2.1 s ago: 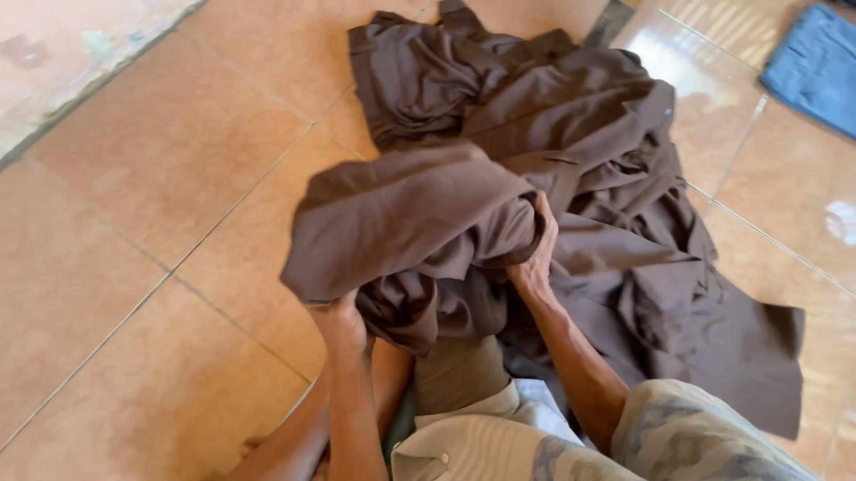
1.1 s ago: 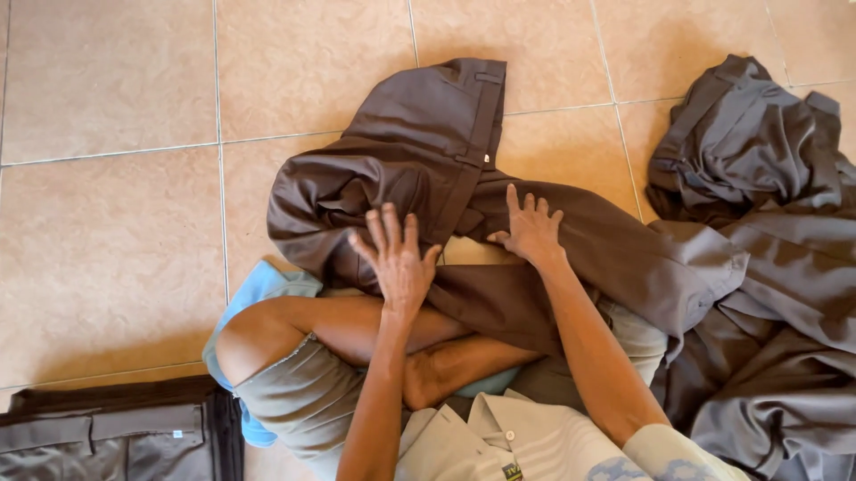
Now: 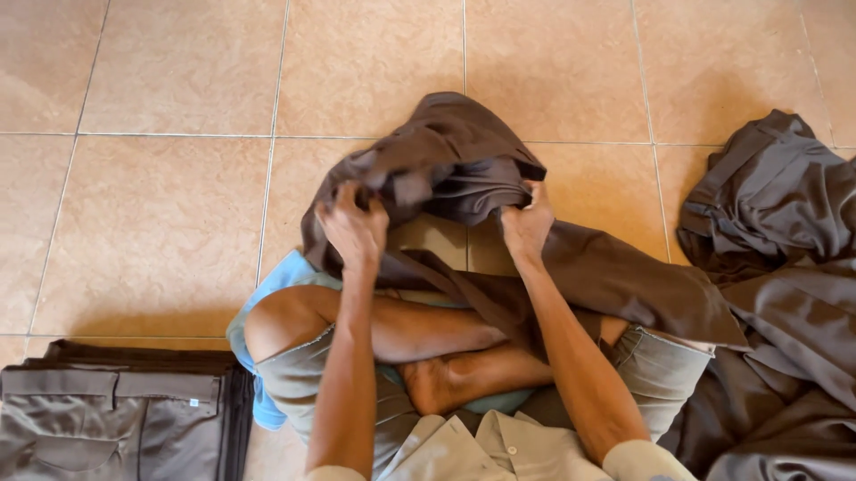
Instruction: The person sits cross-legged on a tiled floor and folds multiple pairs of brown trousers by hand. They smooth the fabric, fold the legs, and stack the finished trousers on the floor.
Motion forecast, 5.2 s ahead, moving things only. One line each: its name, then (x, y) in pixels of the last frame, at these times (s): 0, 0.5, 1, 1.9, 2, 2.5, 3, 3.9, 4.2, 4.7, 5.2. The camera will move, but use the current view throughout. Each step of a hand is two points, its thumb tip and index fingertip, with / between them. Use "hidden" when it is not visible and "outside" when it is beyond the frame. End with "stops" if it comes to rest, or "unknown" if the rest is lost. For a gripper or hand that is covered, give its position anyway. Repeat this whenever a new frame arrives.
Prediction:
brown trousers: (448, 180) (450, 268) (450, 260) (460, 285) (461, 282) (476, 281) (465, 301) (420, 259) (424, 256) (466, 281) (490, 293)
left hand: (368, 202)/(364, 195) (502, 170)/(482, 111) (435, 250)/(406, 215) (509, 270)/(502, 254) (500, 247)/(489, 253) (501, 275)/(486, 198) (520, 296)/(531, 224) (311, 157)/(322, 182) (309, 151)/(326, 162) (438, 146)/(436, 126) (539, 214)/(551, 198)
right hand: (506, 200)/(516, 184) (416, 377)/(431, 309) (518, 223)/(535, 210) (525, 247)/(520, 212) (541, 252)/(536, 205) (514, 250)/(521, 232) (526, 278)/(527, 267) (483, 332)/(481, 279) (481, 317)/(461, 284) (579, 224)/(589, 245) (554, 252)/(546, 228)

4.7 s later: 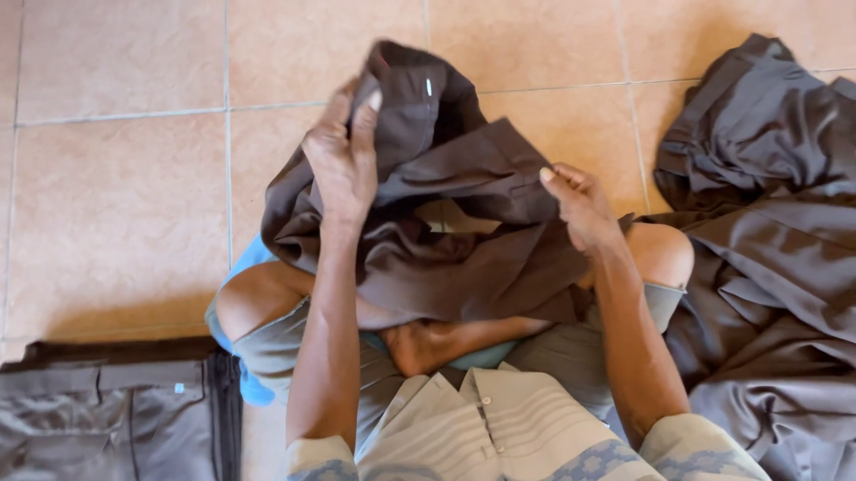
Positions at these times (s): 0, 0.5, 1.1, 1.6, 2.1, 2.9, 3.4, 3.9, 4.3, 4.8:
brown trousers: (428, 240) (450, 250) (345, 219) (363, 161) (408, 153) (401, 168) (403, 154) (397, 135) (402, 128) (401, 136)
left hand: (374, 97)/(373, 75) (491, 162)/(503, 144) (179, 169)/(188, 183) (156, 204)/(163, 207) (181, 197)/(179, 203) (169, 215)/(164, 223) (166, 213)/(162, 215) (168, 225)/(165, 236) (172, 225)/(166, 235) (174, 231)/(168, 237)
right hand: (543, 171)/(554, 192) (513, 202)/(502, 177) (412, 306)/(421, 221) (581, 136)/(587, 84) (545, 183)/(532, 155) (519, 169)/(521, 151) (577, 57)/(585, 67) (503, 182)/(498, 156) (549, 155)/(562, 155) (489, 146)/(489, 135)

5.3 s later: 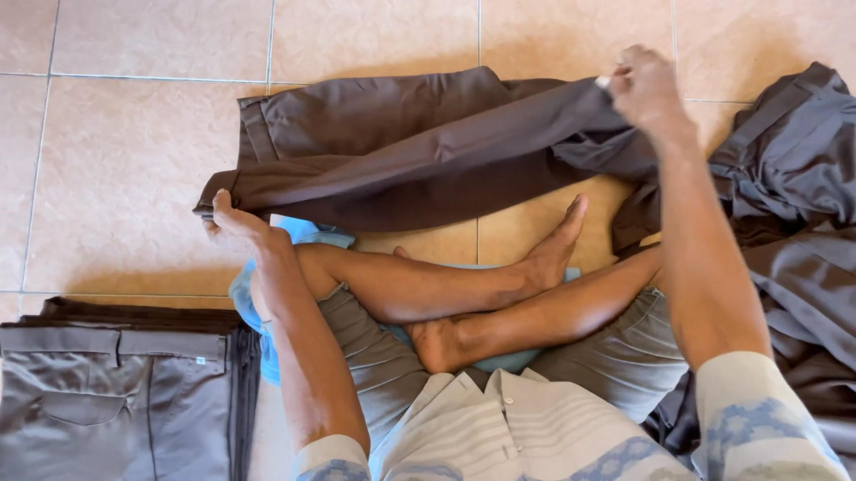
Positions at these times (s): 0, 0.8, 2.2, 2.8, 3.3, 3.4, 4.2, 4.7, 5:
brown trousers: (441, 147) (447, 156) (440, 144) (441, 142) (455, 138) (453, 137) (430, 132) (388, 135) (388, 146)
left hand: (222, 194)/(221, 203) (217, 201)/(214, 210) (212, 206)/(208, 216) (222, 183)/(221, 197) (216, 181)/(219, 180) (213, 187)/(221, 195) (447, 156)/(462, 133) (253, 118)/(261, 82) (274, 85)/(286, 61)
right hand: (621, 74)/(619, 71) (572, 159)/(571, 149) (517, 176)/(521, 154) (518, 166)/(529, 144) (538, 184)/(519, 174) (517, 194)/(513, 171) (486, 156)/(479, 149) (543, 139)/(550, 134) (561, 144)/(553, 119)

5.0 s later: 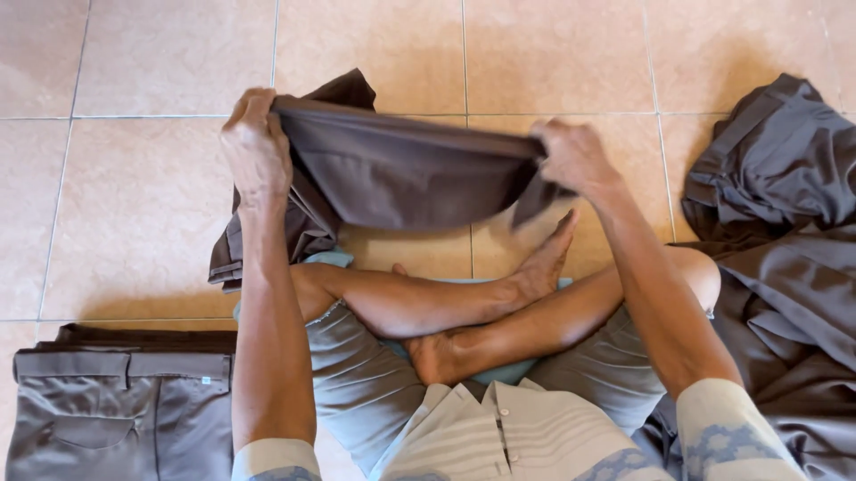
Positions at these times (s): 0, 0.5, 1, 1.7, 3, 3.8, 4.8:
brown trousers: (374, 167) (393, 158) (393, 156) (382, 159) (390, 159) (387, 157) (344, 167)
left hand: (266, 117)/(276, 95) (351, 237)/(349, 221) (375, 225)/(350, 183) (381, 212)/(382, 208) (376, 219)/(376, 216) (390, 205)/(367, 179) (414, 230)/(402, 190)
right hand: (540, 159)/(530, 136) (569, 208)/(562, 184) (572, 200)/(585, 168) (577, 169)/(577, 164) (592, 208)/(590, 213) (581, 181)/(583, 180) (485, 122)/(487, 132)

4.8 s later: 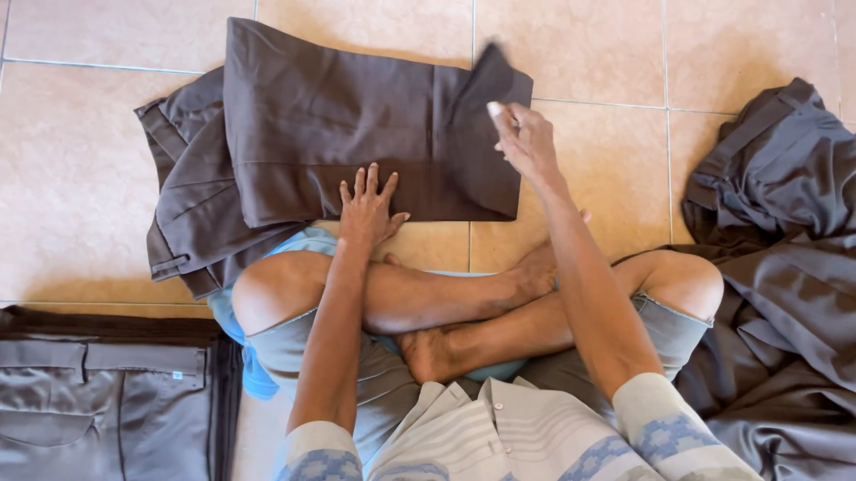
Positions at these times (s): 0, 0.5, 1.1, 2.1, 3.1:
brown trousers: (334, 147) (345, 145) (402, 151) (389, 153) (400, 148)
left hand: (406, 220)/(396, 176) (412, 201)/(397, 176) (335, 186)/(301, 171) (370, 184)/(362, 179) (373, 203)/(354, 179)
right hand: (494, 109)/(494, 120) (542, 157)/(551, 154) (555, 173)/(583, 162) (518, 163)/(510, 144) (589, 166)/(598, 170)

